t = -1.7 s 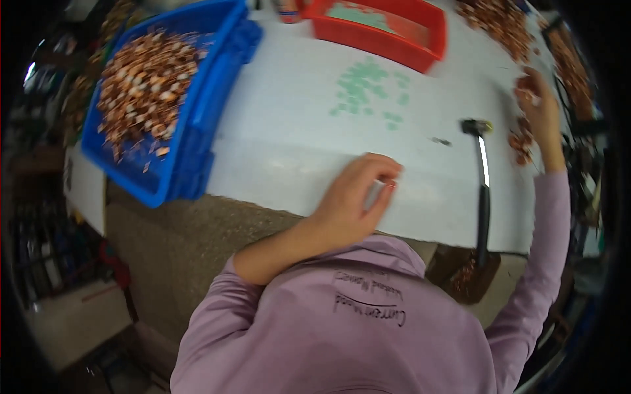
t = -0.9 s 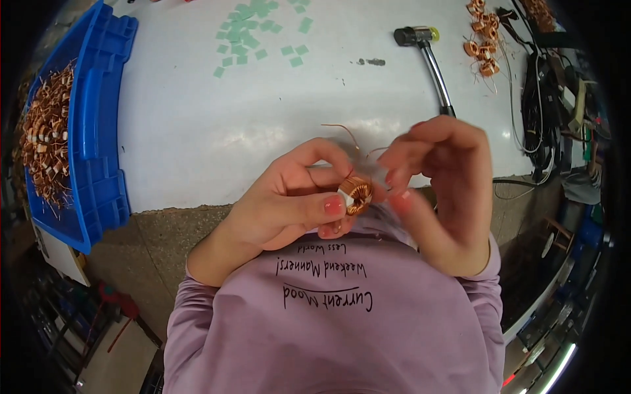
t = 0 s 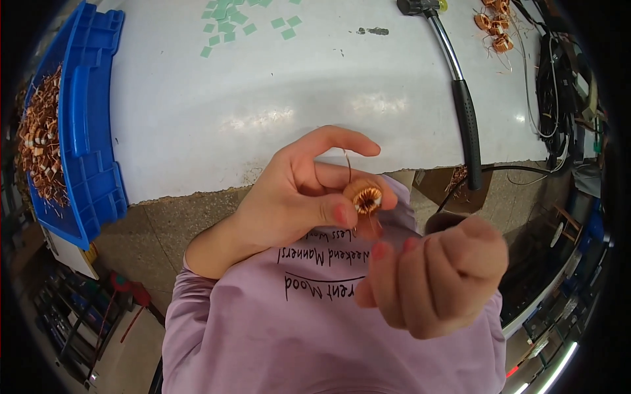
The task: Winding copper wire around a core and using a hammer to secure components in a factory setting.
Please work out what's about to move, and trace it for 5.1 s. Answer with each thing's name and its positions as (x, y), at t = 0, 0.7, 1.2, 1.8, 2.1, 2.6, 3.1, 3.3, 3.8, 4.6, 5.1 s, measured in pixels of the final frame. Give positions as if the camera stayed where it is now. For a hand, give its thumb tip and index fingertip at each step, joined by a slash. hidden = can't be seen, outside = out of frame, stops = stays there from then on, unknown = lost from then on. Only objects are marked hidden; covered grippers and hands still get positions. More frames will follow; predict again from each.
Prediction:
copper-wound ring coil: (365, 198) (365, 206) (312, 158) (306, 147) (316, 150) (340, 191) (333, 180) (336, 189) (229, 114) (245, 121) (242, 122)
left hand: (356, 210)/(359, 167) (350, 224)/(369, 192) (304, 173)/(327, 117) (299, 171)/(312, 98) (323, 177)/(303, 87) (349, 201)/(310, 94) (340, 197)/(310, 100) (342, 198)/(328, 109) (223, 115)/(258, 55) (216, 113)/(276, 71) (219, 127)/(249, 72)
right hand: (375, 238)/(391, 216) (360, 140)/(361, 164) (376, 171)/(378, 161) (332, 221)/(333, 204) (410, 156)/(387, 137) (324, 150)/(316, 181) (409, 138)/(403, 152) (408, 139)/(398, 146) (317, 154)/(292, 131) (284, 165)/(277, 151) (334, 160)/(322, 156)

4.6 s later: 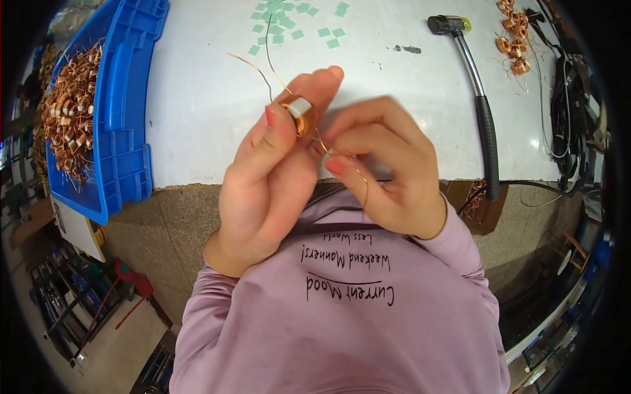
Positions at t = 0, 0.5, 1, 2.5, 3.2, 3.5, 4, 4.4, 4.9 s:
copper-wound ring coil: (296, 115) (292, 116) (393, 146) (293, 88) (364, 118) (376, 127) (384, 136) stops
small green square spacer: (338, 33) (338, 33) (338, 33) hidden (397, 123) (392, 142) (389, 137) (382, 137) (381, 138)
left hand: (273, 103)/(328, 75) (275, 115)/(303, 72) (389, 151)/(380, 70) (292, 105)/(321, 81) (354, 131)/(382, 121) (366, 140)/(390, 129) (372, 149)/(397, 136) (373, 155)/(396, 133) (367, 160)/(388, 121)
right hand: (326, 162)/(322, 148) (370, 163)/(361, 158) (447, 141)/(427, 138) (359, 50)/(353, 41) (408, 138)/(409, 127) (402, 170)/(417, 164) (412, 165)/(412, 152) (405, 165)/(392, 151) (408, 148)/(393, 144)

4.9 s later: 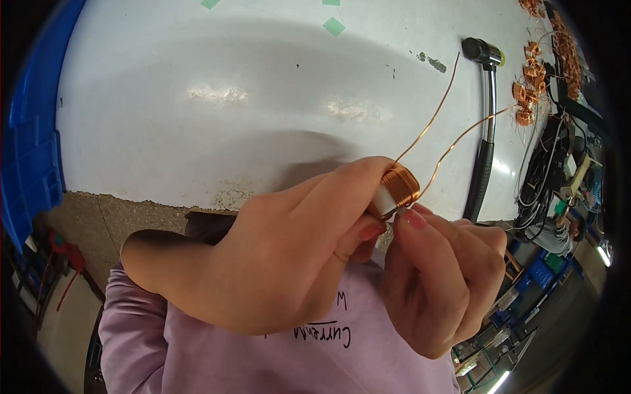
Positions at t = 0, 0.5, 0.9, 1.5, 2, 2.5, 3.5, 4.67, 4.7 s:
yellow-tipped mallet with black grip: (487, 140) (487, 140) (488, 137) (429, 202) (392, 229) (425, 244) (418, 217) (492, 199) (495, 190)
copper-wound ring coil: (394, 190) (401, 178) (274, 190) (199, 202) (205, 200) (215, 196) (216, 198) (217, 190) (216, 191)
small green square spacer: (398, 212) (390, 212) (220, 214) (136, 238) (136, 241) (153, 236) (155, 236) (161, 230) (159, 232)
left hand: (356, 217)/(398, 166) (366, 206)/(399, 158) (267, 216)/(308, 167) (191, 223)/(206, 229) (202, 222)/(214, 222) (212, 218)/(227, 221) (212, 219)/(228, 216) (214, 209)/(230, 208) (213, 211)/(229, 210)
right hand: (411, 208)/(410, 220) (400, 195)/(411, 204) (477, 176)/(502, 156) (370, 294)/(374, 254) (353, 284)/(379, 258) (361, 278)/(384, 253) (378, 264)/(397, 249) (432, 237)/(429, 222) (454, 231)/(440, 220)

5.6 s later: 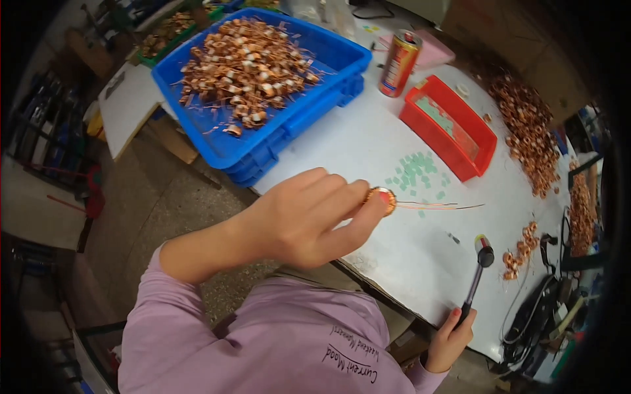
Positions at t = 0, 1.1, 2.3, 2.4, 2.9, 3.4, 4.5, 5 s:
copper-wound ring coil: hidden hidden (512, 276) (518, 275) (568, 279) (448, 280) (437, 296) (436, 305)
left hand: (358, 207)/(373, 197) (404, 258)/(418, 250) (400, 272)/(410, 268) (400, 271)/(410, 268) (449, 302)/(463, 286) (442, 289)/(461, 268) (430, 295)/(440, 290) (430, 306)/(442, 298)
right hand: (460, 311)/(457, 315) (476, 311)/(487, 315) (509, 280)/(515, 271) (522, 274)/(529, 266) (563, 288)/(571, 276) (480, 326)/(486, 317) (438, 312)/(446, 305) (466, 267)/(458, 289)

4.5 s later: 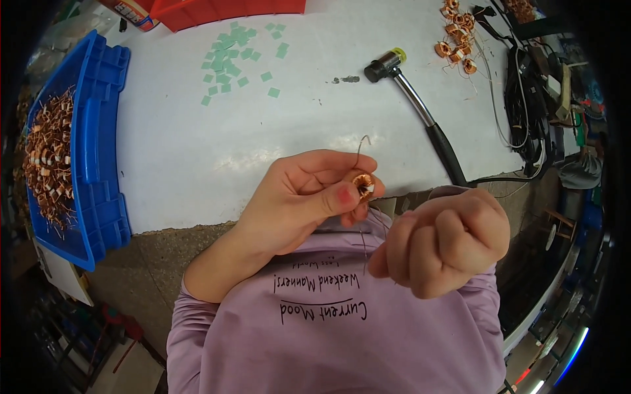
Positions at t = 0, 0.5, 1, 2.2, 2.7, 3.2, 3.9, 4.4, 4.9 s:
copper-wound ring coil: (362, 187) (370, 203) (341, 176) (328, 173) (332, 187) (343, 178) (362, 245) (340, 199) (347, 192)
left hand: (352, 192)/(369, 165) (358, 214)/(374, 182) (333, 187)/(344, 135) (324, 190)/(334, 141) (343, 205)/(339, 143) (348, 192)/(344, 114) (369, 264)/(392, 206) (352, 224)/(351, 166) (357, 204)/(355, 155)
right hand: (377, 219)/(385, 192) (373, 115)/(391, 150) (437, 126)/(405, 139) (351, 207)/(352, 193) (358, 173)/(361, 142) (367, 143)/(366, 124) (377, 214)/(368, 221) (403, 186)/(384, 208) (397, 137)/(370, 148)

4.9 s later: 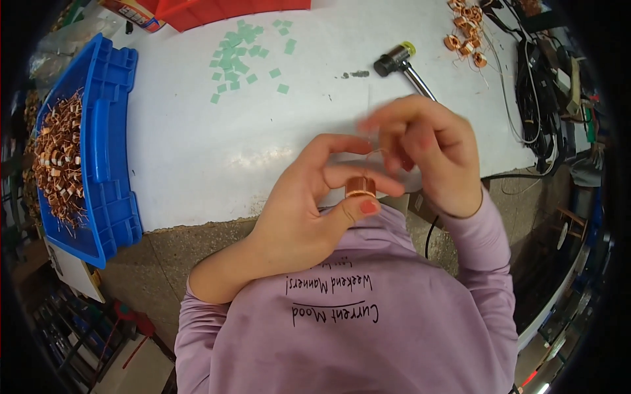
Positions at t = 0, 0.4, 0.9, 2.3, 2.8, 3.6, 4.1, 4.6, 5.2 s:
copper-wound ring coil: (360, 188) (306, 129) (306, 144) (345, 173) (346, 186) (335, 227) (271, 173) (295, 165) (325, 168)
small green square spacer: (283, 89) (283, 89) (283, 89) (283, 89) (283, 89) (283, 89) (293, 117) (306, 154) (281, 186)
left hand: (370, 200)/(368, 151) (303, 125)/(326, 103) (294, 138)/(324, 110) (351, 195)/(334, 115) (354, 195)/(327, 117) (340, 234)/(349, 229) (272, 178)/(301, 171) (293, 179)/(319, 171) (321, 189)/(343, 171)
right hand: (409, 131)/(382, 143) (345, 164)/(323, 197) (338, 169)/(328, 185) (357, 162)/(341, 166) (359, 142)/(355, 155) (534, 40)/(519, 67) (295, 88)/(298, 81) (365, 141)/(353, 120) (353, 185)/(333, 182)

